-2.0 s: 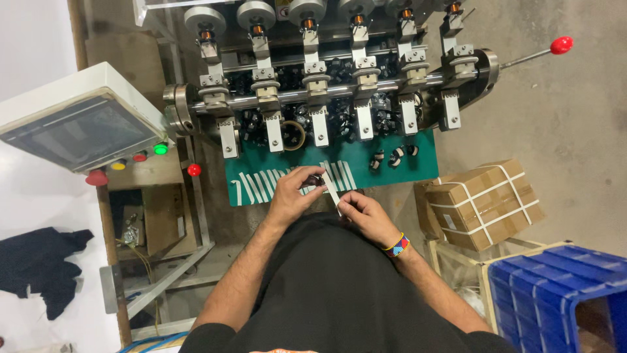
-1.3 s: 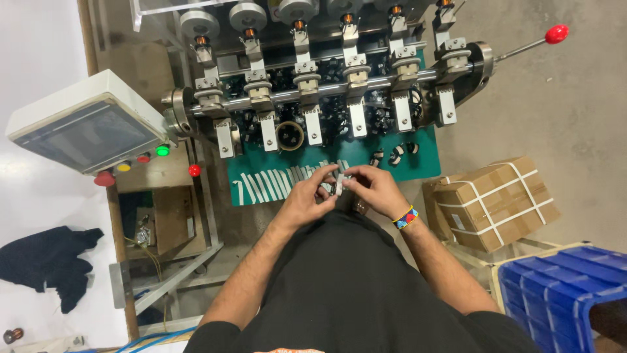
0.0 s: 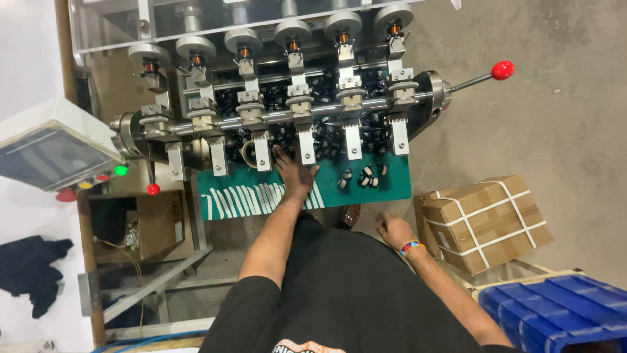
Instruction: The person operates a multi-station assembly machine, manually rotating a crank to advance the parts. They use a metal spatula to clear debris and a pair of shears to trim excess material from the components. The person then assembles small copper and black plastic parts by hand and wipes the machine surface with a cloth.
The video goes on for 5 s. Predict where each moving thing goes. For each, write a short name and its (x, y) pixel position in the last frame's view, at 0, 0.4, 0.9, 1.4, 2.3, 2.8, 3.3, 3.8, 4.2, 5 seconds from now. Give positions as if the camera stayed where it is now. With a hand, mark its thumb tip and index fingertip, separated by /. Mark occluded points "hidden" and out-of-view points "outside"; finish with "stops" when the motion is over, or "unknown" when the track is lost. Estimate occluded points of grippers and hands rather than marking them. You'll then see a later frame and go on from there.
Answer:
handful of black plastic bobbins: hidden hidden hidden hidden (245, 213) (278, 202) (336, 192) (339, 206) (343, 194) (318, 194)
black plastic bobbin: hidden hidden hidden hidden hidden hidden (373, 171) (399, 163) stops
left hand: (321, 165)/(294, 135) (308, 159)/(292, 132) (316, 160)/(314, 143) (304, 158)/(306, 138) (241, 198)/(257, 198) (280, 186)/(293, 185) (341, 180)/(347, 177) (344, 192)/(343, 191) (352, 184)/(348, 183) (329, 198)/(330, 181)
right hand: (375, 224)/(376, 216) (379, 248)/(379, 247) (367, 255)/(368, 255) (357, 251)/(358, 251) (300, 161)/(301, 147) (298, 184)/(300, 175) (377, 178)/(373, 170) (399, 164)/(392, 165) (360, 196)/(355, 179) (342, 195)/(336, 189)

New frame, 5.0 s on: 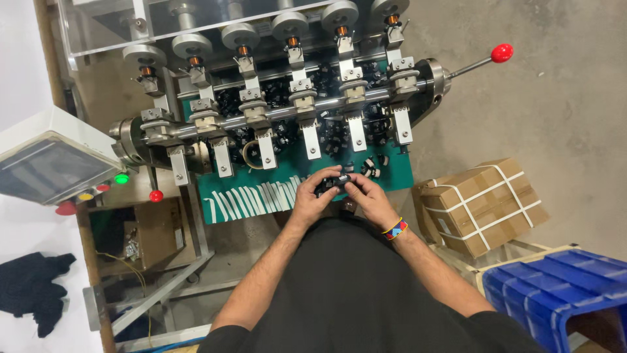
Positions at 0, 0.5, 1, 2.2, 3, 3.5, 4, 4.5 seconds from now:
handful of black plastic bobbins: (327, 186) (312, 200) (324, 196) (272, 212) (244, 216) (235, 227) (217, 210) hidden
left hand: (338, 190)/(337, 173) (315, 184)/(321, 180) (321, 172)/(324, 178) (269, 188)/(279, 196) (240, 195)/(251, 193) (238, 226)/(243, 219) (208, 199)/(214, 203) (167, 206)/(172, 204)
right hand: (350, 186)/(343, 181) (364, 156)/(359, 158) (329, 183)/(329, 172) (287, 190)/(284, 183) (256, 210)/(256, 199) (242, 183)/(241, 181) (212, 220)/(212, 203) (203, 187)/(200, 188)

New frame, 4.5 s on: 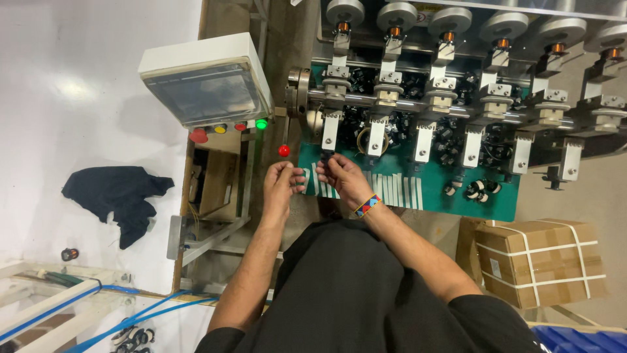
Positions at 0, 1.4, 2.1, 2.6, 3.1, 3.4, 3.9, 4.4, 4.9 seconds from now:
bunch of taped coils: (477, 190) (478, 192) (447, 193) (459, 190) (466, 187) (467, 187) (471, 184) (475, 185) (471, 179)
left hand: (289, 165)/(291, 165) (315, 226)/(308, 227) (364, 247)/(360, 249) (376, 271)/(368, 273) (375, 266)/(369, 271) stops
right hand: (333, 158)/(326, 158) (477, 200)/(500, 189) (452, 196)/(460, 178) (467, 202)/(469, 183) (472, 196)/(475, 181) (475, 195)/(479, 177) (477, 193)/(479, 177) (477, 197)/(481, 177) (471, 188)/(476, 176)

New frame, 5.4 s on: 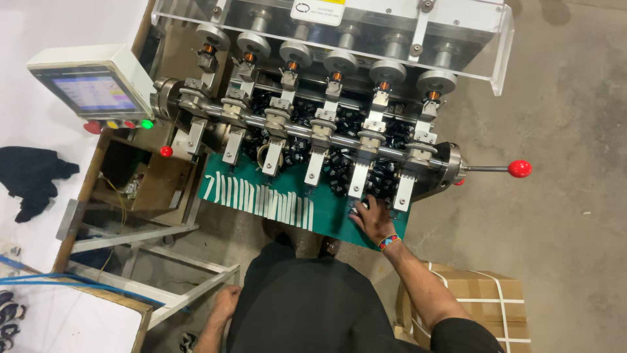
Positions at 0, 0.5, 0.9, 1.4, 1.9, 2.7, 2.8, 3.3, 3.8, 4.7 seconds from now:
black cloth: (32, 176) (32, 176) (32, 176) (32, 176) (32, 176) (96, 196) (136, 215) (137, 230) (218, 216) (154, 212)
bunch of taped coils: (361, 209) (355, 221) (252, 246) (111, 319) outside outside outside outside outside hidden
left hand: (247, 283)/(247, 284) (232, 283)/(230, 284) (199, 304)/(200, 305) (53, 335)/(56, 326) (22, 211)/(3, 203) (62, 275)/(48, 257) (59, 281)/(41, 250) (9, 299)/(57, 235) (133, 290)/(179, 228) (121, 205)/(123, 187)
right hand: (352, 216)/(357, 203) (349, 201)/(345, 202) (234, 234)/(238, 243) (118, 334)/(110, 326) (117, 296)/(104, 283) (134, 235)/(136, 212) (116, 236)/(118, 221) (64, 258)/(59, 227) (195, 207)/(189, 208) (79, 257)/(94, 230)

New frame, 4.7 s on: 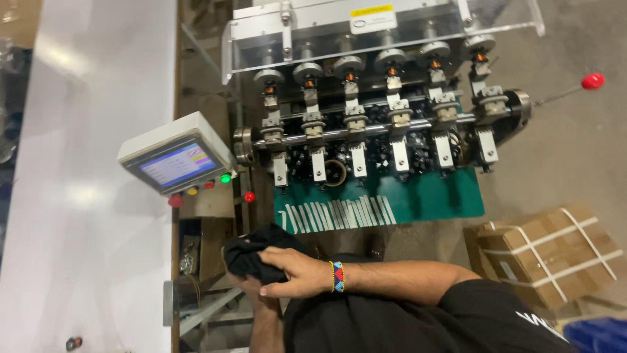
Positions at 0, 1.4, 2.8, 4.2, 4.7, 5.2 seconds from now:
black cloth: (259, 253) (453, 212) (441, 214) (423, 231) (306, 245) (143, 289)
left hand: (252, 246)/(241, 232) (333, 255)/(322, 248) (339, 269)/(331, 275) (356, 246)/(352, 239) (294, 244)/(293, 237) (166, 284)/(134, 285)
right hand: (264, 293)/(256, 269) (412, 195)/(418, 185) (418, 219)/(410, 206) (421, 207)/(422, 200) (387, 229)/(388, 217) (343, 201)/(338, 188)

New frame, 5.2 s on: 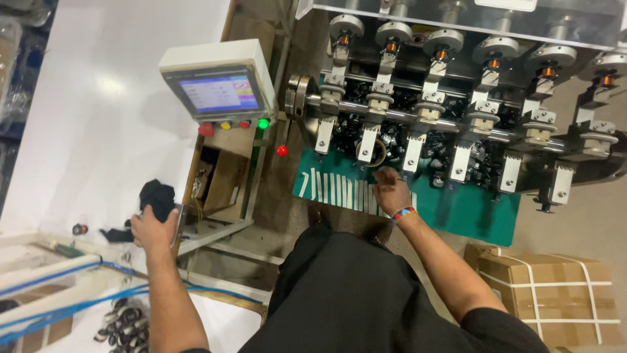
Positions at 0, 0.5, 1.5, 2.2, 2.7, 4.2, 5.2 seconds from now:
roll of tape: (372, 152) (378, 171) hidden hidden hidden hidden hidden
white tape strip: hidden hidden (457, 235) (448, 222) stops
white tape strip: hidden hidden hidden (439, 257) (447, 227) (444, 220) (444, 220)
white tape strip: hidden hidden hidden hidden hidden (431, 252) (433, 217)
left hand: (175, 208)/(145, 199) (323, 208)/(323, 196) (471, 221)/(474, 209) (446, 257)/(437, 241) (459, 208)/(456, 206) (431, 249)/(424, 239) (430, 251)/(423, 241)
right hand: (373, 185)/(372, 170) (370, 185)/(373, 177) (467, 244)/(451, 253) (440, 256)/(439, 251) (450, 235)/(435, 243) (428, 248)/(427, 250) (427, 254)/(426, 247)

